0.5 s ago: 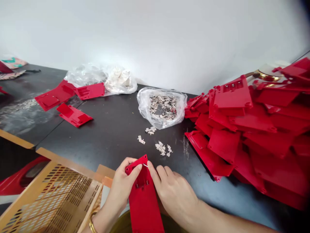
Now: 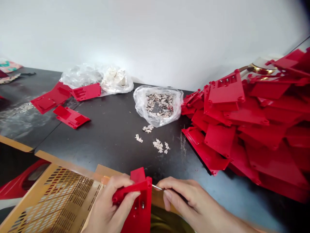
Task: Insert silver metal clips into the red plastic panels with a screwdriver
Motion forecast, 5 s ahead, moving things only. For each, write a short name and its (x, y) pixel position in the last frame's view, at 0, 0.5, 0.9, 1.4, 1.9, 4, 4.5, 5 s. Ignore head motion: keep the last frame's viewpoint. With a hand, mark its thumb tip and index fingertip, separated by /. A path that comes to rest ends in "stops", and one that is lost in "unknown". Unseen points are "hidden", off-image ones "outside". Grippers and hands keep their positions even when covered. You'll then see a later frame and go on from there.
small red-handled screwdriver: (161, 189) (167, 219) outside outside hidden outside outside outside
red plastic panel: (137, 204) (133, 206) (139, 223) (138, 225) (138, 219) (275, 78) (262, 83) (186, 99)
left hand: (131, 191)/(133, 192) (124, 229)/(148, 215) outside/(160, 230) outside outside/(158, 228) unknown
right hand: (167, 188)/(159, 200) (170, 212)/(161, 223) outside outside outside (300, 89)/(296, 97) (306, 92)/(301, 98) (286, 109)/(288, 108)

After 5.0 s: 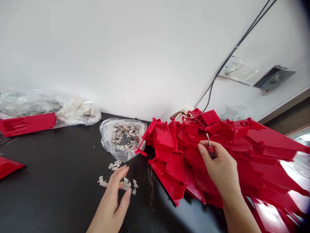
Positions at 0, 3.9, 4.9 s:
small red-handled screwdriver: (210, 146) (138, 176) (110, 182)
red plastic panel: (9, 167) (81, 220) outside
silver metal clip: hidden (133, 184) (107, 185)
left hand: (130, 188)/(129, 169) (75, 182)/(87, 181) (95, 195)/(99, 204)
right hand: (199, 145)/(201, 144) (138, 181)/(137, 183) (111, 185)/(107, 189)

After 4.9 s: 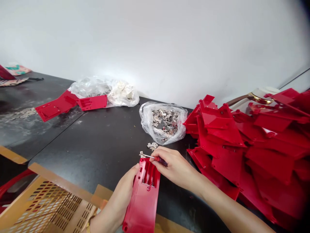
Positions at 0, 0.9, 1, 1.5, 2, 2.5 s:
small red-handled screwdriver: (154, 158) (159, 160) (164, 162) (156, 186) (155, 187) (153, 190)
red plastic panel: (143, 196) (147, 198) (147, 197) (153, 212) (155, 216) (157, 217)
left hand: (142, 164)/(145, 173) (140, 165)/(148, 169) (138, 166)/(144, 166) (148, 182)/(151, 177) (147, 187)/(150, 182) (148, 193)/(150, 186)
right hand: (155, 161)/(152, 163) (156, 163)/(156, 161) (162, 165)/(158, 163) (169, 196)/(155, 185) (169, 202)/(154, 188) (173, 213)/(156, 189)

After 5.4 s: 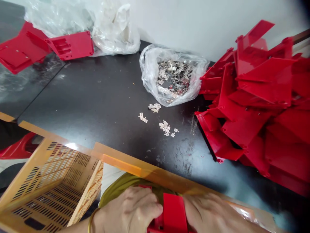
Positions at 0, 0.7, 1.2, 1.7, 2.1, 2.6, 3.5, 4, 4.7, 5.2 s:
small red-handled screwdriver: hidden hidden (174, 181) (149, 116) (148, 119) (151, 120) (159, 127) (152, 138) (151, 145) (158, 143)
red plastic panel: (167, 215) (173, 223) (149, 185) (129, 169) (127, 169) (128, 170) (140, 170) (144, 174) (144, 174) (142, 177)
silver metal clip: (144, 120) (144, 120) (144, 120) (144, 120) (145, 121) (148, 124) (150, 133) (146, 139) hidden hidden
left hand: outside/(163, 221) (161, 232)/(163, 227) (139, 181)/(138, 170) (119, 146)/(122, 145) (118, 147)/(122, 147) (120, 147)/(125, 147) (134, 142)/(135, 136) (137, 140)/(140, 136) (138, 141)/(141, 138) (139, 144)/(142, 144)
right hand: (180, 215)/(183, 221) outside (175, 187)/(177, 186) (149, 121)/(147, 120) (153, 121)/(149, 121) (150, 121)/(148, 122) (151, 133)/(150, 132) (149, 139)/(147, 140) (152, 144)/(147, 140) (155, 144)/(153, 145)

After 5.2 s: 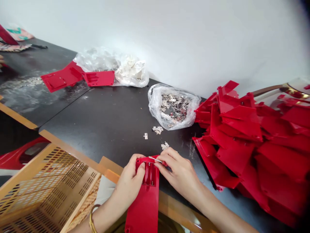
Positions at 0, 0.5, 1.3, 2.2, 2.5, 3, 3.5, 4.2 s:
small red-handled screwdriver: (161, 162) (156, 162) (153, 167) (151, 164) (151, 165) (162, 177) (173, 222) outside
red plastic panel: (144, 196) (147, 196) (141, 194) (144, 197) (144, 198) (140, 198) (144, 208) (143, 218)
left hand: (144, 162)/(146, 162) (145, 161)/(147, 162) (146, 162)/(146, 160) (146, 165)/(147, 161) (146, 165)/(148, 161) (141, 167)/(141, 164) outside/(158, 221) outside/(163, 229)
right hand: (158, 163)/(156, 164) (158, 162)/(156, 164) (167, 175)/(154, 166) (168, 180)/(154, 164) (168, 182)/(154, 163) (173, 187)/(163, 175) (180, 224)/(171, 227) outside

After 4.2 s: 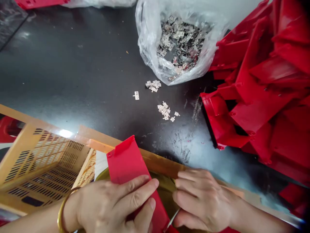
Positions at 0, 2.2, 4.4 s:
red plastic panel: (134, 183) outside outside
red plastic panel: (41, 3) (41, 3) (88, 83)
left hand: (144, 204)/(156, 192) (177, 105)/(169, 91) (45, 68)/(66, 75)

